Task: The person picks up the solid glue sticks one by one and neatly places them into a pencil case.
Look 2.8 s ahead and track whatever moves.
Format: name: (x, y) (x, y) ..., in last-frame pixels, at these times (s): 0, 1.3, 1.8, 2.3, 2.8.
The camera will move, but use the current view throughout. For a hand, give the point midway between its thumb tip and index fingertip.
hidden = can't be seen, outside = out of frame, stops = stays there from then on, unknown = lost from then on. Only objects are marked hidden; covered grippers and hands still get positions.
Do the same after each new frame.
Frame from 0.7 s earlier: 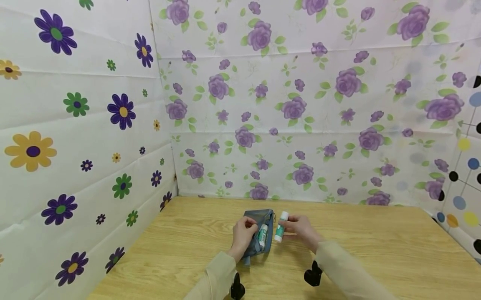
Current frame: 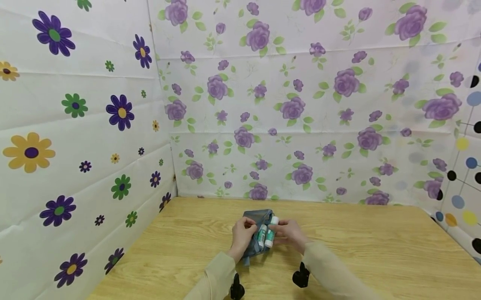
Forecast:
right hand: (267, 223) (265, 227) (264, 229) (262, 232) (268, 229)

